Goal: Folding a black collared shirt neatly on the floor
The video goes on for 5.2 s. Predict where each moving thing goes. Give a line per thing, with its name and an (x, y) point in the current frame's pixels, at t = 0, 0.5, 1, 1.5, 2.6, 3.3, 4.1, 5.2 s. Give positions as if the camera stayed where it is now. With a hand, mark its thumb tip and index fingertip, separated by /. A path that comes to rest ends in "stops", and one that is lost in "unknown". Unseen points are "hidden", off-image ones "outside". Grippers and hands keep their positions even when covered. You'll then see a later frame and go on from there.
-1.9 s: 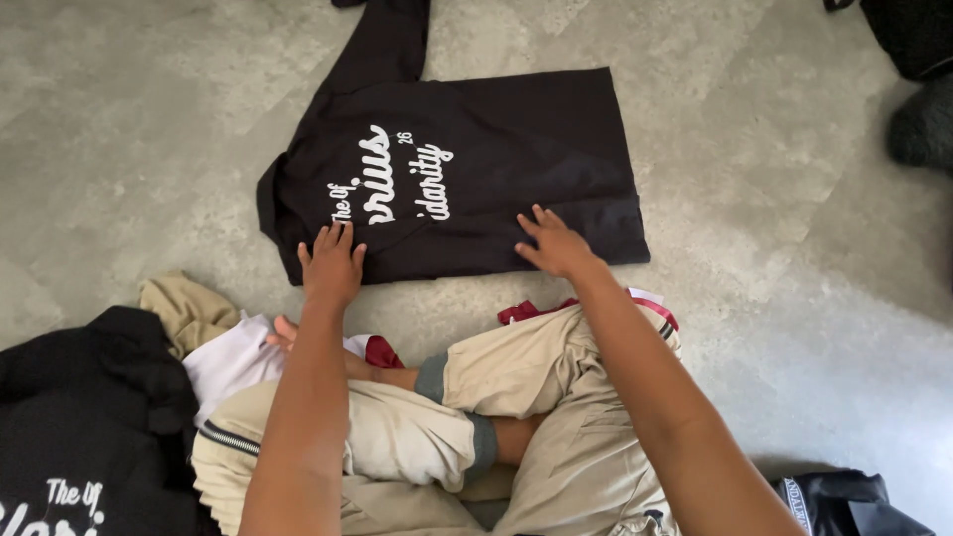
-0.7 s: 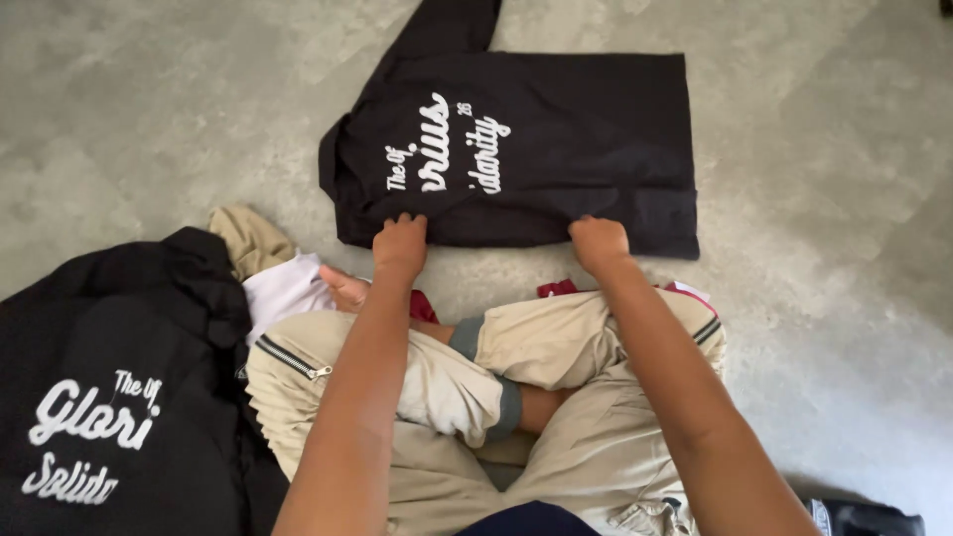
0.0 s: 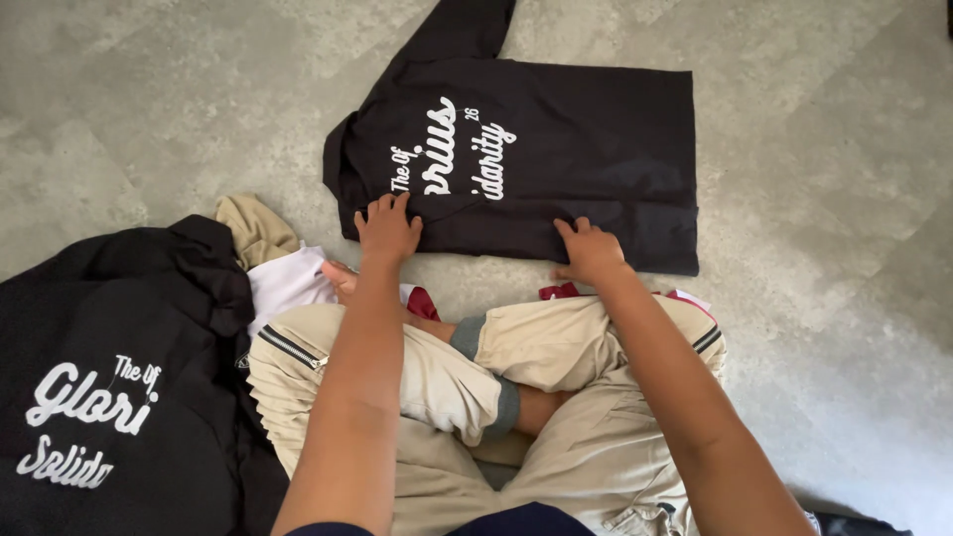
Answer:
black collared shirt with white lettering: (517, 161) (517, 193) (517, 198) (517, 198) (520, 205) (505, 186) (503, 187) (513, 206)
left hand: (416, 218)/(405, 196) (431, 233)/(403, 227) (469, 214)/(459, 191) (465, 221)/(455, 190) (466, 222)/(453, 187) (467, 219)/(453, 185) (466, 220)/(455, 187) (466, 220)/(460, 199)
right hand: (558, 274)/(558, 223) (585, 292)/(571, 254) (526, 259)/(522, 226) (468, 214)/(465, 174) (455, 64)/(463, 61) (412, 44)/outside (396, 74)/(436, 52) (457, 107)/(482, 109)

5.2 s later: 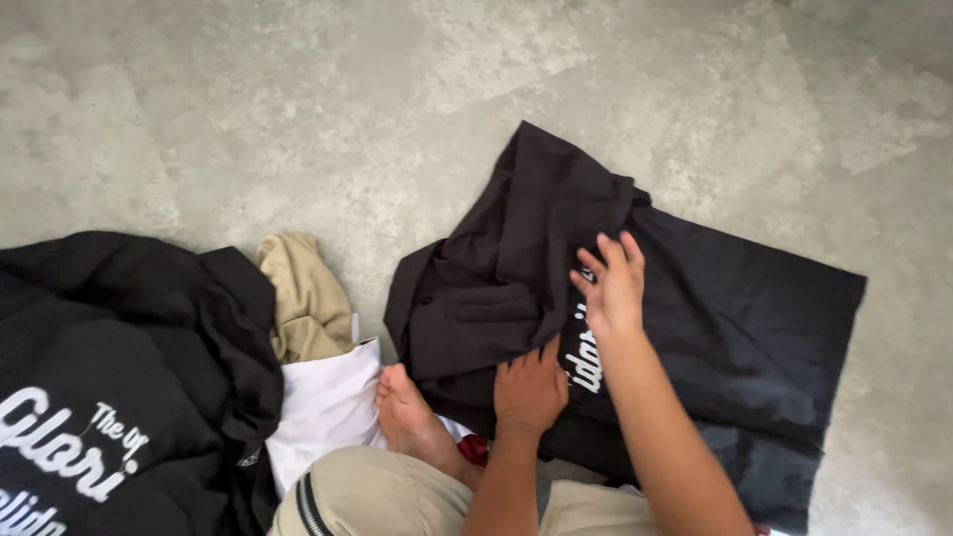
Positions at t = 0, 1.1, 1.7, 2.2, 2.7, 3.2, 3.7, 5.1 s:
black collared shirt with white lettering: (610, 345) (614, 370) (639, 378) (635, 344) (637, 341) (636, 340) (653, 344) (650, 379)
left hand: (559, 367)/(558, 333) (489, 297)/(504, 296) (564, 334)/(565, 295) (559, 321)/(551, 279) (559, 317)/(549, 281) (563, 321)/(553, 284) (563, 325)/(548, 271) (548, 387)/(550, 380)
right hand: (601, 236)/(624, 235) (592, 486)/(597, 470) (638, 384)/(639, 343) (604, 261)/(629, 231) (670, 269)/(686, 230) (786, 300)/(828, 279) (713, 330)/(735, 288) (547, 528)/(539, 511)

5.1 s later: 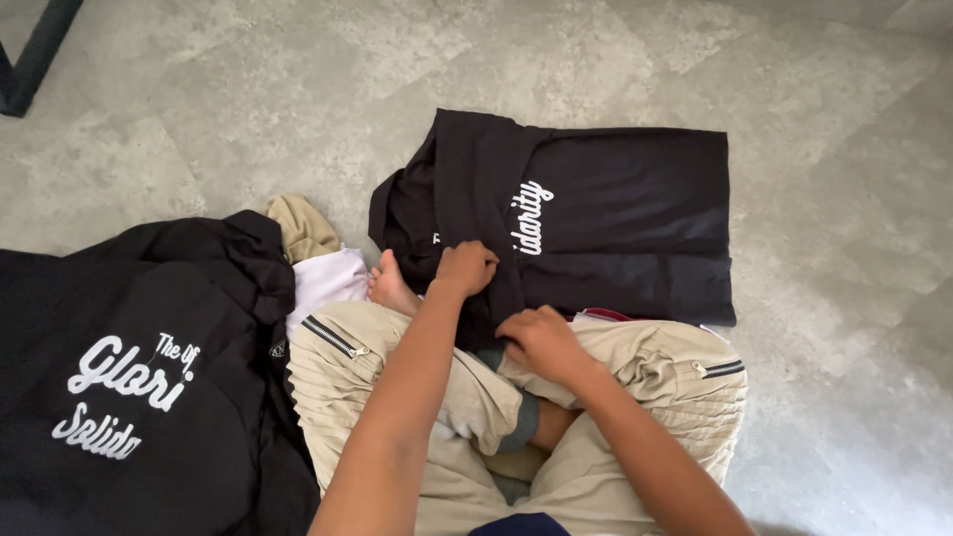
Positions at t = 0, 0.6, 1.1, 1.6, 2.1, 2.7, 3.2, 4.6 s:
black collared shirt with white lettering: (554, 220) (555, 222) (566, 223) (554, 221) (555, 223) (557, 244) (556, 240) (567, 243)
left hand: (493, 263)/(496, 263) (512, 250)/(502, 257) (504, 200)/(488, 190) (518, 137)/(511, 130) (522, 133)/(511, 129) (518, 256)/(512, 246) (557, 261)/(555, 228) (591, 261)/(594, 233)
right hand: (510, 349)/(501, 338) (496, 329)/(490, 328) (663, 192)/(665, 188) (690, 161)/(702, 161) (687, 156)/(675, 127) (713, 272)/(709, 255) (715, 269)/(732, 246) (657, 275)/(664, 245)

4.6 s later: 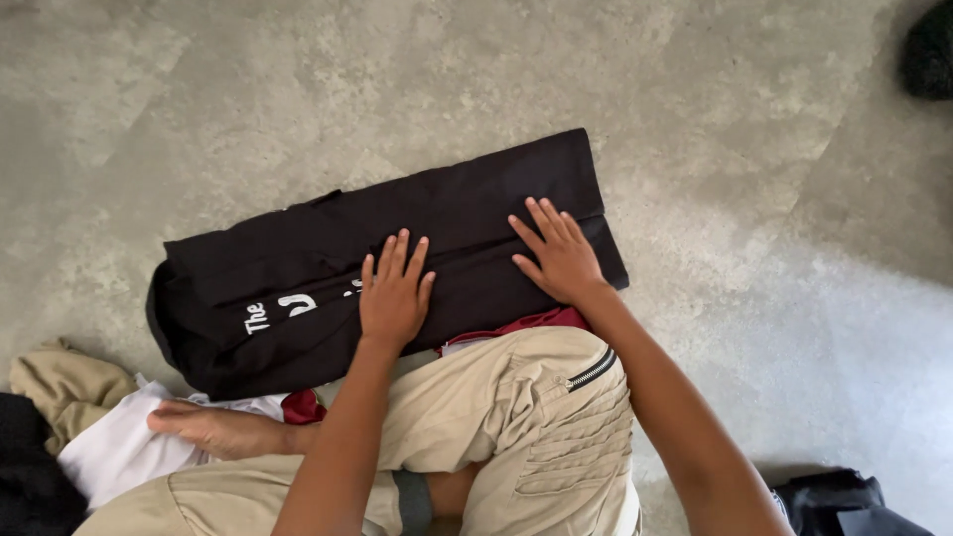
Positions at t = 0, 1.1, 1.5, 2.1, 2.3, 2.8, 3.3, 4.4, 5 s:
black collared shirt with white lettering: (395, 265) (318, 294) (305, 315) (286, 309) (286, 309) (286, 309) (260, 284) (268, 285) (275, 294)
left hand: (431, 275)/(424, 239) (316, 345)/(296, 335) (398, 364)/(390, 363) (415, 308)/(410, 259) (392, 306)/(380, 264) (373, 277)/(346, 245) (481, 257)/(452, 216) (478, 246)/(443, 215) (458, 213)/(446, 205)
right hand: (515, 260)/(511, 219) (448, 348)/(466, 326) (464, 329)/(479, 319) (481, 298)/(488, 284) (483, 294)/(492, 283) (505, 243)/(536, 222) (488, 231)/(513, 235) (490, 223)/(514, 220) (487, 215)/(496, 205)

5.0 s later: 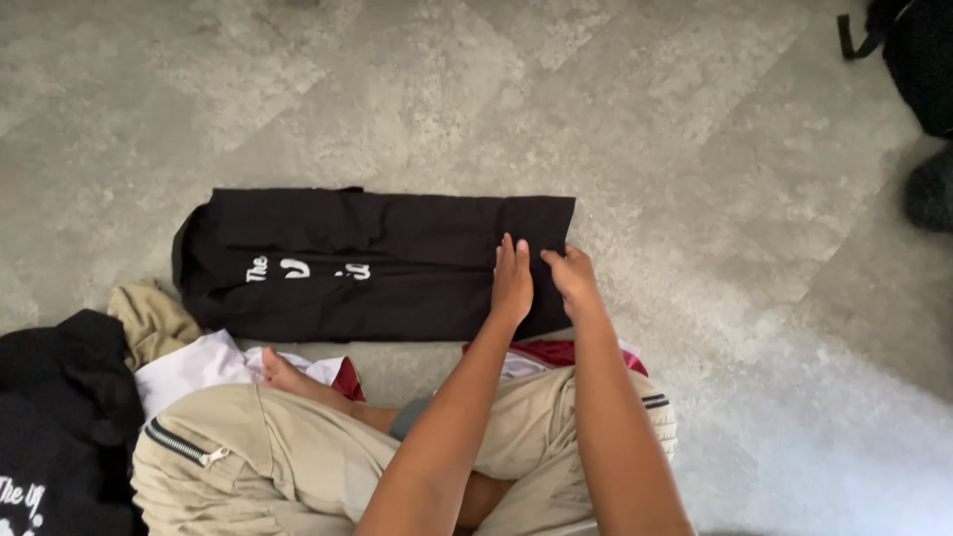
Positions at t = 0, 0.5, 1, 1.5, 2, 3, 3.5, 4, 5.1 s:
black collared shirt with white lettering: (375, 265) (337, 262) (312, 258) (318, 264) (311, 264) (322, 271) (325, 267) (352, 267) (365, 279)
left hand: (521, 240)/(507, 234) (426, 235)/(469, 238) (457, 239)/(476, 247) (447, 255)/(434, 254) (454, 282)/(447, 244) (423, 324)/(422, 320) (460, 268)/(449, 242) (469, 239)/(470, 223) (373, 256)/(409, 245)
right hand: (541, 249)/(548, 244) (473, 264)/(476, 256) (465, 272)/(472, 262) (451, 287)/(454, 252) (456, 296)/(455, 260) (478, 309)/(498, 290) (507, 272)/(508, 273) (516, 254)/(519, 238) (481, 263)/(502, 263)

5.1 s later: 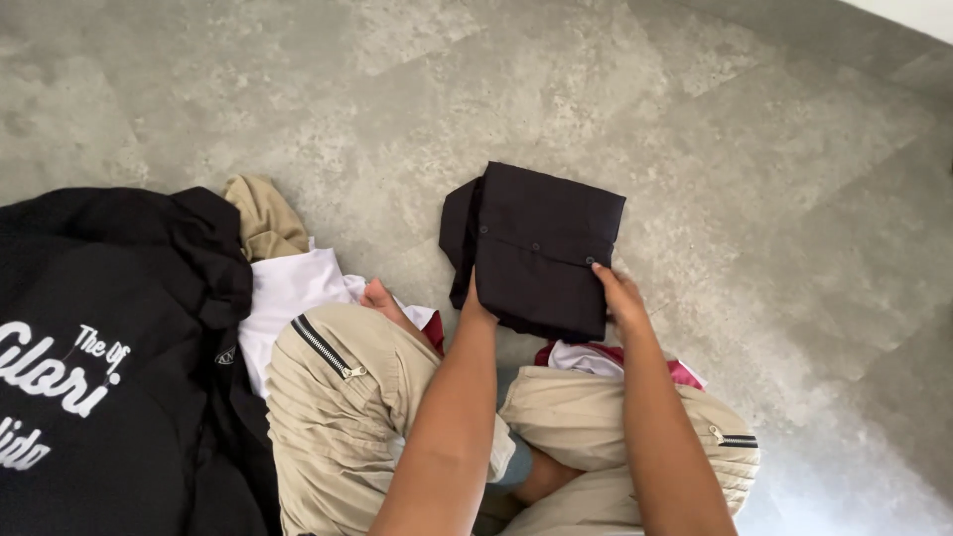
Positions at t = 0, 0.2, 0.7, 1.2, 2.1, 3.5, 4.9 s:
black collared shirt with white lettering: (539, 249) (541, 249) (579, 218) (547, 236) (542, 273) (557, 264) (554, 256)
left hand: (518, 226)/(542, 226) (508, 227)/(534, 228) (498, 238)/(473, 232) (503, 255)/(472, 257) (510, 215)/(501, 223) (518, 219)/(492, 214) (548, 244)/(542, 209)
right hand: (592, 262)/(602, 267) (578, 272)/(591, 275) (599, 269)/(599, 273) (597, 284)/(617, 274) (603, 240)/(607, 239) (618, 256)/(633, 251) (574, 256)/(593, 228)

